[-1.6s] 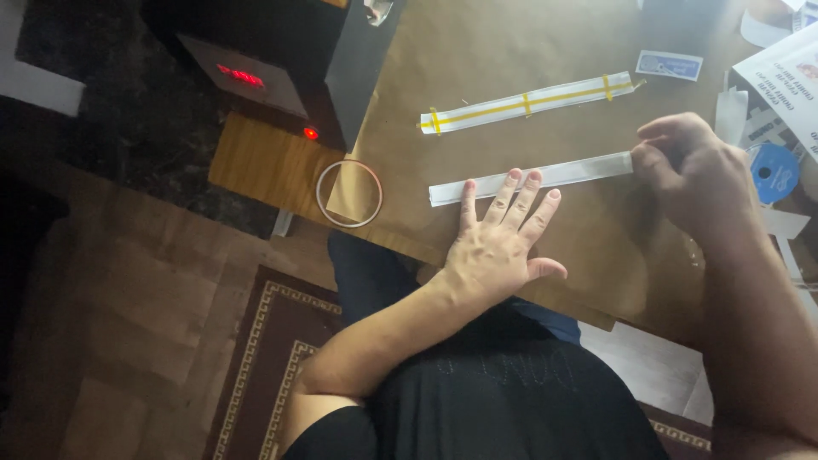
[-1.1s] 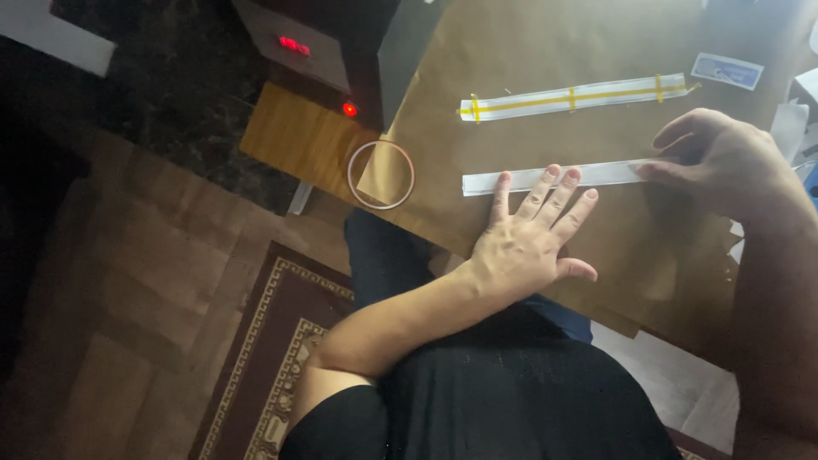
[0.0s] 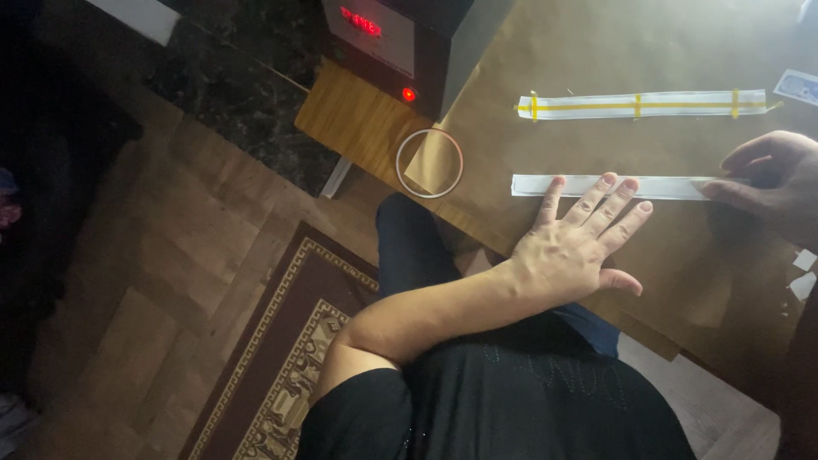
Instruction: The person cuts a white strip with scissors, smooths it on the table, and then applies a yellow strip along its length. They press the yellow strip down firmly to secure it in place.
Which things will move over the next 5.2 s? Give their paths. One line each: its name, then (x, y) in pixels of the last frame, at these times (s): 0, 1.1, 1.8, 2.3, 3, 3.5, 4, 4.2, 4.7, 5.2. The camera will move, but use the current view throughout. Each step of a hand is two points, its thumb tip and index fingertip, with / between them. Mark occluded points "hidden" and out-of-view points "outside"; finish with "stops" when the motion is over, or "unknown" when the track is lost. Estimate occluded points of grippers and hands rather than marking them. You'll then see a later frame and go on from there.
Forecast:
left hand: (639, 291)/(647, 205) (635, 291)/(646, 208) (623, 283)/(628, 197) (608, 286)/(608, 200) (608, 283)/(609, 199) (612, 282)/(611, 200) stops
right hand: (701, 185)/(725, 170) (684, 234)/(670, 199) (653, 231)/(657, 199) (647, 226)/(658, 202) (643, 233)/(657, 202) (643, 239)/(659, 203) (641, 242)/(664, 202) stops

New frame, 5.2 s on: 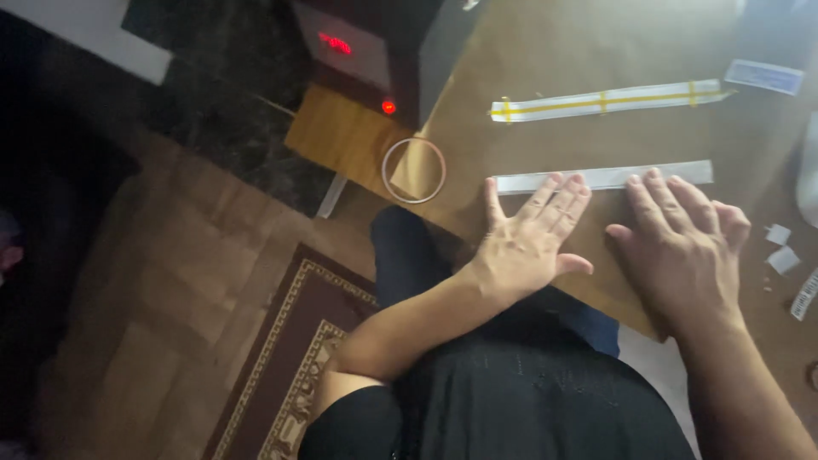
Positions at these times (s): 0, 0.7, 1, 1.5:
right hand: (616, 225)/(633, 184) (612, 225)/(630, 187) (611, 226)/(630, 184) (599, 236)/(623, 184)

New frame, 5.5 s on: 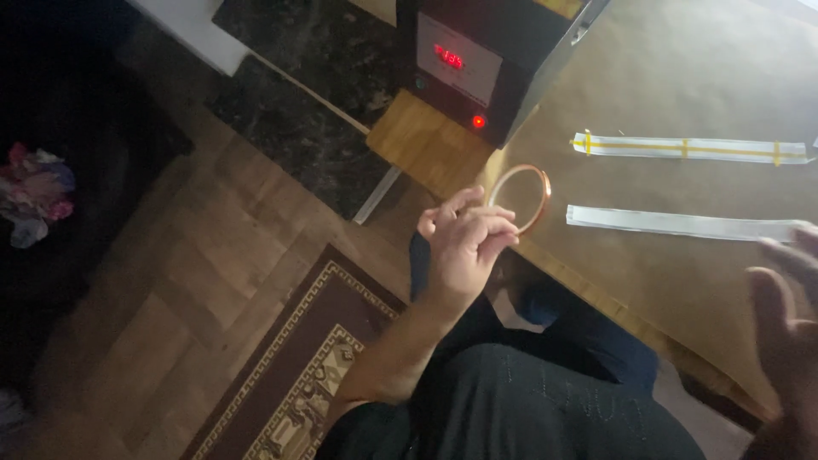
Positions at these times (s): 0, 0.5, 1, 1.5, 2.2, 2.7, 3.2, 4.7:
thin roll of amber tape: (519, 201) (534, 214) (527, 218) (546, 248) (520, 231) hidden hidden hidden
length of yellow tape: hidden hidden hidden (624, 237) (680, 246) (685, 256) (681, 259) hidden
left hand: (518, 233)/(511, 232) (530, 250)/(525, 249) (537, 260)/(529, 250) (535, 279)/(565, 251) (528, 247)/(557, 223) (517, 250)/(535, 239) (513, 246)/(509, 242) (742, 301)/(701, 313)

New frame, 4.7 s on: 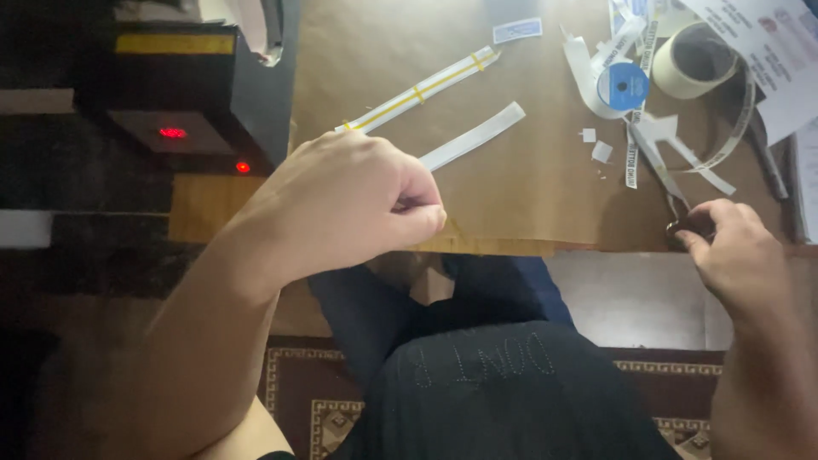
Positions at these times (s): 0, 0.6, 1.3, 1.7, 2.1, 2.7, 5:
thin roll of amber tape: hidden hidden hidden (346, 201) (353, 194) hidden (309, 179)
metal scissors: (674, 198) (683, 223) (692, 140) (500, 252) (420, 220) (415, 193) (574, 197)
length of yellow tape: hidden (451, 225) (428, 216) (414, 209) hidden hidden (407, 174)
left hand: (426, 210)/(423, 233) (426, 204)/(400, 232) (421, 198)/(411, 230) (397, 177)/(370, 192) (379, 163)/(387, 177) (379, 150)/(360, 173) (432, 216)/(422, 214)
right hand: (678, 236)/(691, 222) (688, 264)/(699, 255) (664, 208)/(668, 172) (567, 315)/(508, 330) (438, 281)/(408, 281) (413, 245)/(412, 253) unknown

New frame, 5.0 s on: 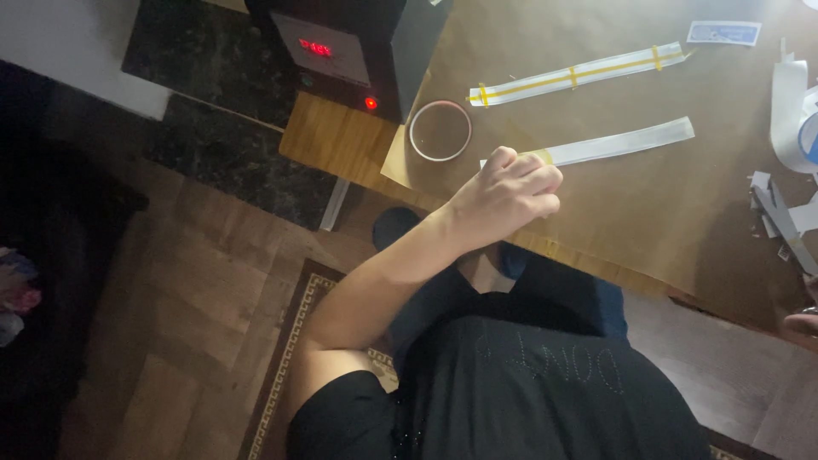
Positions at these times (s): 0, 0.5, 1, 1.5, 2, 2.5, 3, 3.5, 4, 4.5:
length of yellow tape: (544, 161) (525, 173) (532, 190) (540, 206) (574, 196) (566, 185) (575, 179) (571, 193) stops
left hand: (554, 214)/(545, 208) (550, 153)/(548, 164) (560, 210)/(554, 212) (529, 216)/(549, 200) (532, 232)/(550, 206) (515, 198)/(515, 199) (508, 189)/(507, 192) (503, 190)/(501, 196) (498, 199)/(500, 199) (500, 201)/(499, 182)

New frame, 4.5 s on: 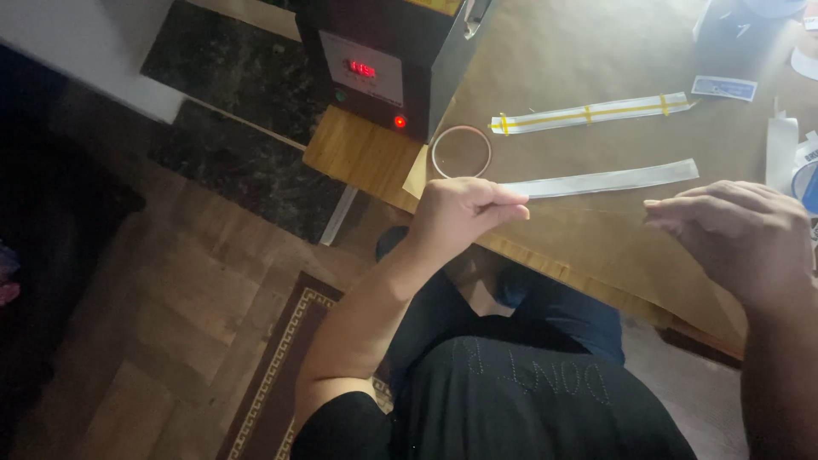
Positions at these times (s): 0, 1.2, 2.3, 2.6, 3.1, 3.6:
length of yellow tape: (588, 212) (590, 240) (634, 263) (573, 284) (600, 253) (625, 230)
left hand: (524, 215)/(525, 197) (528, 254)/(546, 248) (510, 278)/(518, 234) (577, 309)/(599, 271) (578, 264)/(582, 261) (571, 246)/(574, 239)
right hand: (651, 214)/(651, 216) (643, 232)/(635, 232) (641, 277)/(639, 270) (597, 288)/(590, 284) (629, 260)/(616, 244) (676, 226)/(677, 224)

